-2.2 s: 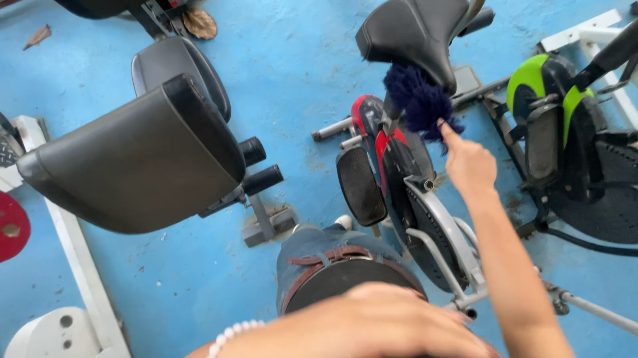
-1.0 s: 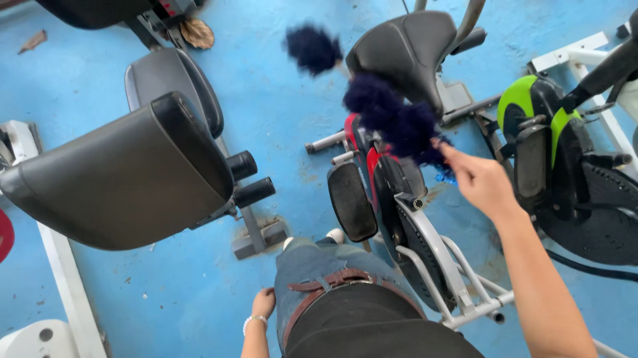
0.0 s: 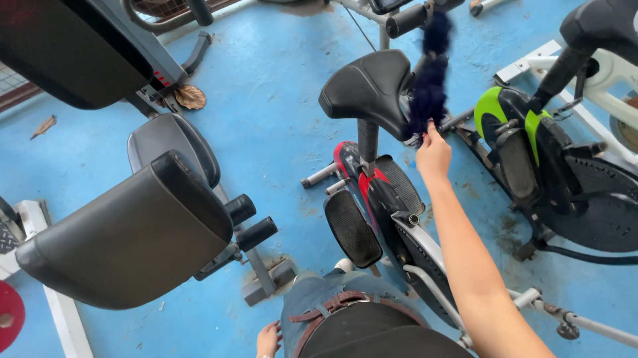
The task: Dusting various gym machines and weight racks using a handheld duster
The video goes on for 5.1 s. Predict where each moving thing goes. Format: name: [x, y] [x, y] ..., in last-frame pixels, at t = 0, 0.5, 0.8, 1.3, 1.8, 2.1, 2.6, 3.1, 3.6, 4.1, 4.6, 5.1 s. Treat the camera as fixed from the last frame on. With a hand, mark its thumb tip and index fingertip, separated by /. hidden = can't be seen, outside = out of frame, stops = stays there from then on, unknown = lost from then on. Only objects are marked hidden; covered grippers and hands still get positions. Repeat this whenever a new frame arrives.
navy blue fluffy duster: [431, 82] [453, 161] [455, 264] [458, 285] [464, 338] outside outside outside outside outside outside outside
left hand: [276, 324]/[283, 325] [274, 322]/[279, 318] [258, 322]/[264, 320] [256, 272]/[261, 271] [249, 296]/[255, 299] [272, 272]/[277, 274] [302, 300]/[304, 301] outside outside outside outside outside
right hand: [424, 140]/[423, 123] [443, 195]/[449, 186] [440, 303]/[448, 292] [433, 333]/[444, 316] outside outside outside outside outside outside outside outside

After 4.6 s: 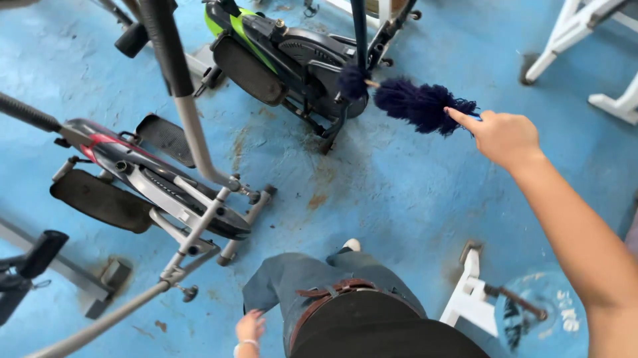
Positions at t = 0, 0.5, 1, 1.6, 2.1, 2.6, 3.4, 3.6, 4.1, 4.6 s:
navy blue fluffy duster: [411, 101] [419, 80] [449, 24] [429, 19] [433, 41] [417, 29] outside [357, 11] [347, 44] [340, 16]
black elliptical handlebar: [359, 30] [359, 30] [359, 30] outside outside outside outside outside outside outside
left hand: [258, 317]/[258, 307] [292, 265]/[294, 265] [324, 39]/[316, 27] outside outside outside outside outside outside outside
right hand: [492, 128]/[451, 114] [502, 93]/[469, 87] [472, 75]/[469, 58] [471, 43]/[459, 39] [489, 36]/[469, 33] [473, 25]/[454, 23] [420, 8]/[405, 2] [396, 18]/[382, 16] [388, 40]/[372, 40] [382, 23]/[367, 20]

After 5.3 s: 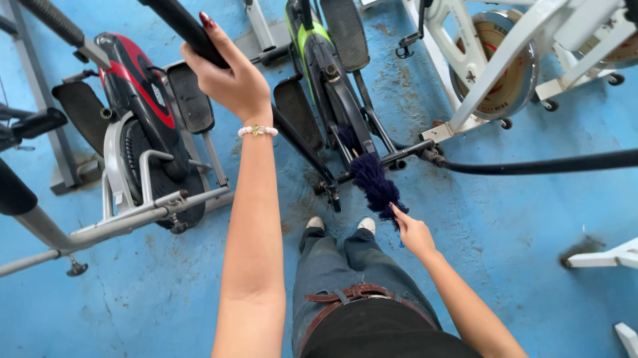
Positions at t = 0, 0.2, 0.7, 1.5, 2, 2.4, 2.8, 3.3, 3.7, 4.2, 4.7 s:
navy blue fluffy duster: [370, 177] [378, 192] [377, 195] [600, 235] outside outside [615, 68] [609, 53] [622, 35] [581, 124] [536, 276]
black elliptical handlebar: [219, 58] [221, 63] [233, 89] hidden hidden [487, 218] [487, 218] [487, 218] [487, 218] [487, 218] hidden
left hand: [213, 33]/[211, 35] [214, 41]/[208, 35] [231, 75]/[222, 63] unknown
right hand: [400, 219]/[392, 203] [409, 239]/[402, 222] [418, 259]/[412, 240] [628, 304]/[622, 284] outside outside outside outside outside [617, 121]/[591, 115] [590, 256]/[574, 253]

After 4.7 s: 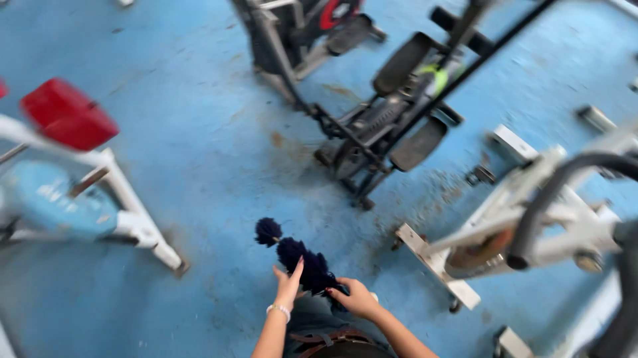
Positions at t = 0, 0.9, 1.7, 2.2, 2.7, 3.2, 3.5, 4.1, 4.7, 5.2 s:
navy blue fluffy duster: [298, 260] [135, 255] [56, 174] [63, 124] [85, 177] [96, 170] [55, 184] [66, 153] [57, 183] [63, 160]
left hand: [302, 263]/[279, 260] [130, 245]/[143, 245] [59, 170]/[76, 170] outside [36, 199]/outside [49, 206]/outside [36, 200]/outside [24, 185]/outside [29, 204]/outside [22, 185]/outside
right hand: [332, 289]/[330, 286] [184, 265]/[194, 260] [112, 170]/[112, 185] [90, 155]/[97, 169] [109, 202]/[122, 212] [110, 196]/[121, 202] [84, 194]/[91, 208] [90, 179]/[92, 191] [89, 196]/[104, 206] [89, 179]/[90, 192]

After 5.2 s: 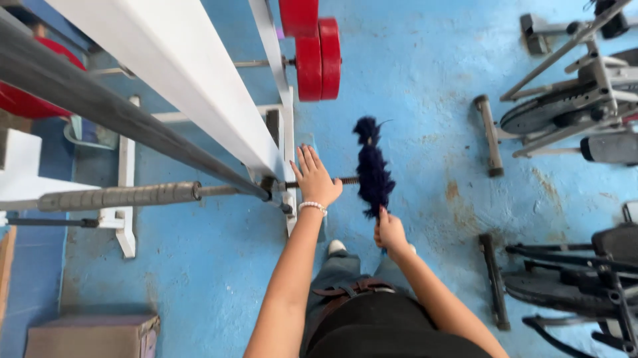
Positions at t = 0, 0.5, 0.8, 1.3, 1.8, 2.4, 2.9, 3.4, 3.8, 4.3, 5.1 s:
navy blue fluffy duster: [372, 169] [356, 182] [347, 170] [357, 186] [357, 173] [364, 201] [358, 193] [371, 247] [401, 272] [318, 172] [273, 243]
left hand: [336, 183]/[312, 149] [331, 177]/[312, 155] [335, 187]/[315, 160] [336, 172]/[314, 153] [320, 204]/[308, 182] [292, 244]/[282, 232] [282, 248]/[281, 241] [263, 301]/[276, 297] [302, 352]/[317, 346] outside outside
right hand: [385, 208]/[379, 223] [372, 214]/[369, 231] [374, 210]/[371, 225] [378, 219]/[377, 232] [380, 225]/[378, 235] [415, 250]/[422, 253] [425, 245]/[434, 249] [447, 262]/[453, 256] [465, 254]/[461, 249] [436, 163]/[455, 154] [374, 263]/[398, 266]

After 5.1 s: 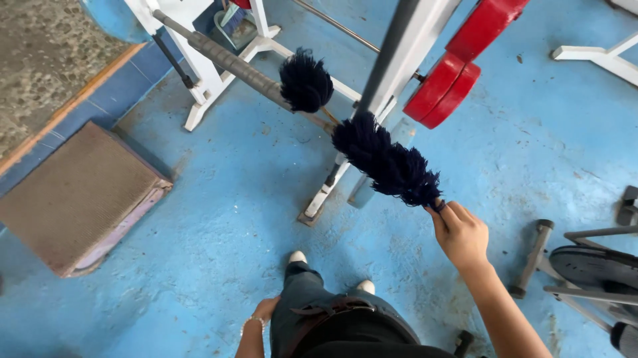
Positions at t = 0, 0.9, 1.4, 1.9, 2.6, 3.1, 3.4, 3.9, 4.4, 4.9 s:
navy blue fluffy duster: [367, 146] [300, 125] [257, 119] [241, 72] [219, 81] [280, 140] [271, 140] [260, 130] [189, 38] [109, 13]
left hand: [284, 293]/[286, 302] [231, 256]/[234, 257] [193, 242]/[198, 245] [166, 223]/[168, 230] [105, 133]/[108, 137] [131, 139]/[135, 145] [132, 130]/[136, 134] [155, 134]/[160, 137] [118, 146]/[125, 152] [95, 164]/[103, 171]
right hand: [430, 211]/[448, 226] [309, 170]/[310, 177] [283, 162]/[286, 164] [237, 122]/[241, 125] [208, 128]/[212, 134] [244, 176]/[244, 183] [236, 179]/[237, 186] [227, 162]/[227, 170] [177, 80]/[182, 89] [127, 41]/[132, 51]

